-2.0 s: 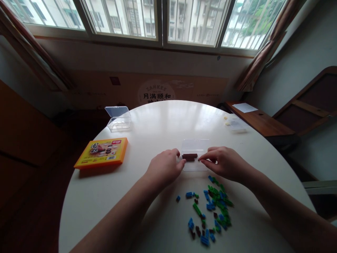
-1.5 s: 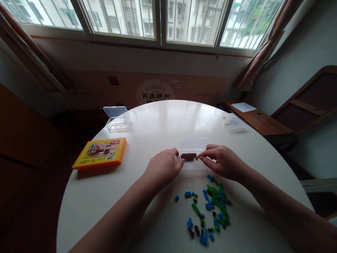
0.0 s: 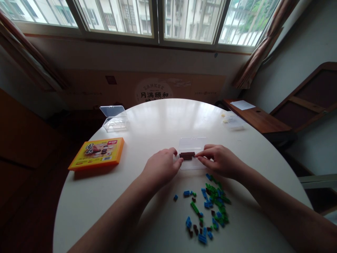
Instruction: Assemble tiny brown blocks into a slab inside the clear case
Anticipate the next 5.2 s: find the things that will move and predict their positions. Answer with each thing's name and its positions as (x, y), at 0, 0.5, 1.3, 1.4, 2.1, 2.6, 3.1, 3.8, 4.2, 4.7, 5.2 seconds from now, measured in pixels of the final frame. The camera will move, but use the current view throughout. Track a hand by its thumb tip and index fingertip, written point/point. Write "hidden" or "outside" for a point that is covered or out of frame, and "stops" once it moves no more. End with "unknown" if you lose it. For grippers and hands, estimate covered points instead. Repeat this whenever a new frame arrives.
tiny brown block: (201, 231) (201, 231) (201, 231) (201, 231) (201, 231) (201, 231) (201, 231) hidden hidden (203, 217) (197, 158)
right hand: (199, 159)/(196, 160) (200, 158)/(196, 160) (200, 158)/(196, 160) (201, 157)/(197, 159) (227, 207)/(221, 215) (219, 226)/(224, 234) (218, 219)/(226, 226) (217, 221)/(223, 227) (217, 215)/(224, 223) (216, 216)/(218, 221) (199, 159)/(197, 161)

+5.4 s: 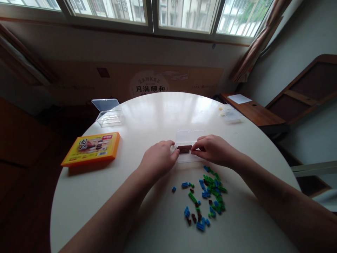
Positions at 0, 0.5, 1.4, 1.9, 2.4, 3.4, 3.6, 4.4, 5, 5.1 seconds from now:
left hand: (178, 150)/(175, 146) (178, 150)/(175, 146) (179, 150)/(175, 146) (178, 150)/(174, 147) (178, 150)/(175, 147) (178, 150)/(175, 147) (178, 150)/(174, 147) (180, 190)/(169, 196) (196, 222)/(179, 214) (196, 222)/(180, 213)
right hand: (196, 153)/(193, 154) (199, 153)/(192, 156) (199, 150)/(190, 151) (198, 151)/(189, 152) (202, 148)/(194, 149) (200, 150)/(193, 151) (202, 149)/(194, 149) (215, 200)/(209, 214) (209, 203)/(210, 210) (208, 203)/(210, 209)

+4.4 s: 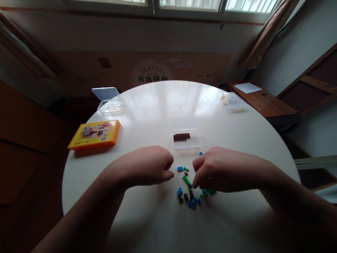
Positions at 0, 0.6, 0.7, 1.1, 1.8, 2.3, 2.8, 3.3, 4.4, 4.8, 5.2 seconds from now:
tiny brown block: (190, 189) (189, 188) (189, 188) (188, 187) (194, 169) (191, 139) (190, 141) (189, 140) stops
left hand: (172, 174)/(162, 178) (185, 201)/(171, 194) (185, 201)/(172, 193) (179, 196)/(171, 192) (181, 199)/(174, 192) (176, 150)/(164, 156) (174, 144)/(165, 151) (173, 142)/(169, 145) (172, 140)/(170, 139) (176, 141)/(172, 138) (179, 144)/(174, 139)
right hand: (205, 183)/(198, 195) (200, 186)/(200, 191) (199, 186)/(200, 191) (196, 187)/(197, 193) (199, 170)/(195, 172) (192, 140)/(190, 142) (193, 138)/(190, 139) (190, 140)/(189, 142) (190, 141)/(187, 142) (192, 138)/(187, 139) (194, 140)/(187, 143)

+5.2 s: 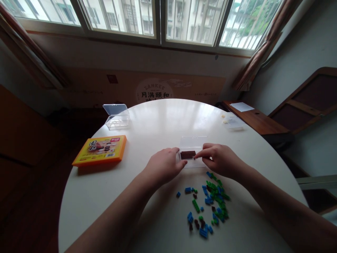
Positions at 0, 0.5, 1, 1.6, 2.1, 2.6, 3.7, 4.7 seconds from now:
tiny brown block: (191, 228) (191, 228) (191, 228) (191, 228) (191, 228) (191, 228) (187, 229) (167, 199)
left hand: (188, 162)/(181, 155) (187, 162)/(181, 154) (187, 161)/(182, 154) (186, 158)/(179, 152) (185, 160)/(178, 156) (181, 156)/(173, 156) (188, 224)/(177, 220) (165, 198)/(165, 199)
right hand: (203, 157)/(195, 160) (203, 157)/(193, 157) (202, 158)/(193, 158) (204, 156)/(195, 158) (202, 158)/(195, 161) (205, 156)/(197, 159) (216, 177)/(211, 179) (215, 162)/(207, 162)

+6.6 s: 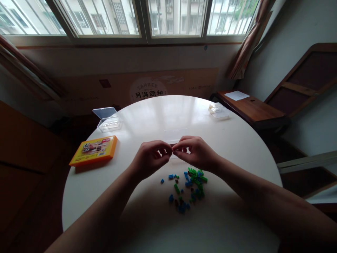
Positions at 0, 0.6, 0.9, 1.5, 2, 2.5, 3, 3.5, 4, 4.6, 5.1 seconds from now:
tiny brown block: (172, 150) (172, 147) (172, 147) (177, 144) (181, 148) (179, 150) (178, 149) (178, 148) (177, 149) hidden hidden
left hand: (169, 155)/(172, 154) (171, 150)/(172, 151) (172, 150)/(172, 150) (165, 146)/(167, 144) (166, 150)/(167, 146) (167, 153)/(168, 149) (168, 155)/(168, 151) (168, 155)/(166, 152) (167, 153)/(163, 152) (165, 199)/(156, 197) (168, 202)/(154, 202)
right hand: (175, 154)/(170, 152) (173, 152)/(171, 150) (173, 152)/(170, 149) (178, 146)/(176, 146) (182, 149)/(183, 151) (181, 149)/(182, 152) (180, 149)/(181, 150) (180, 149)/(181, 150) (182, 147)/(183, 149) (192, 190)/(188, 199) (188, 203)/(191, 211)

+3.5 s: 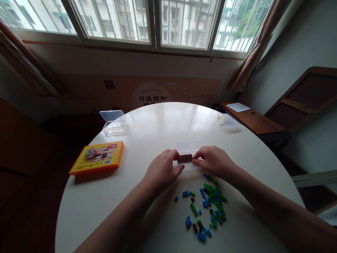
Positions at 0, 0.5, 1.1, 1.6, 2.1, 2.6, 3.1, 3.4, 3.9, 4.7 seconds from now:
tiny brown block: (201, 227) (201, 227) (201, 227) (202, 234) (204, 220) (200, 219) (198, 175) (197, 158) (196, 163) (196, 162)
left hand: (182, 166)/(179, 163) (182, 164)/(177, 163) (185, 221)/(174, 219) (188, 227)/(171, 224) (185, 224)/(169, 220) (184, 220)/(169, 217) (182, 169)/(171, 177) (179, 159)/(174, 162) (181, 160)/(176, 159) (182, 161)/(177, 161)
right hand: (194, 160)/(194, 161) (197, 159)/(197, 160) (216, 212)/(212, 223) (213, 229)/(217, 239) (218, 211)/(220, 224) (210, 218)/(217, 224) (204, 179)/(200, 182) (200, 158)/(197, 160) (199, 160)/(195, 161) (198, 161)/(197, 164)

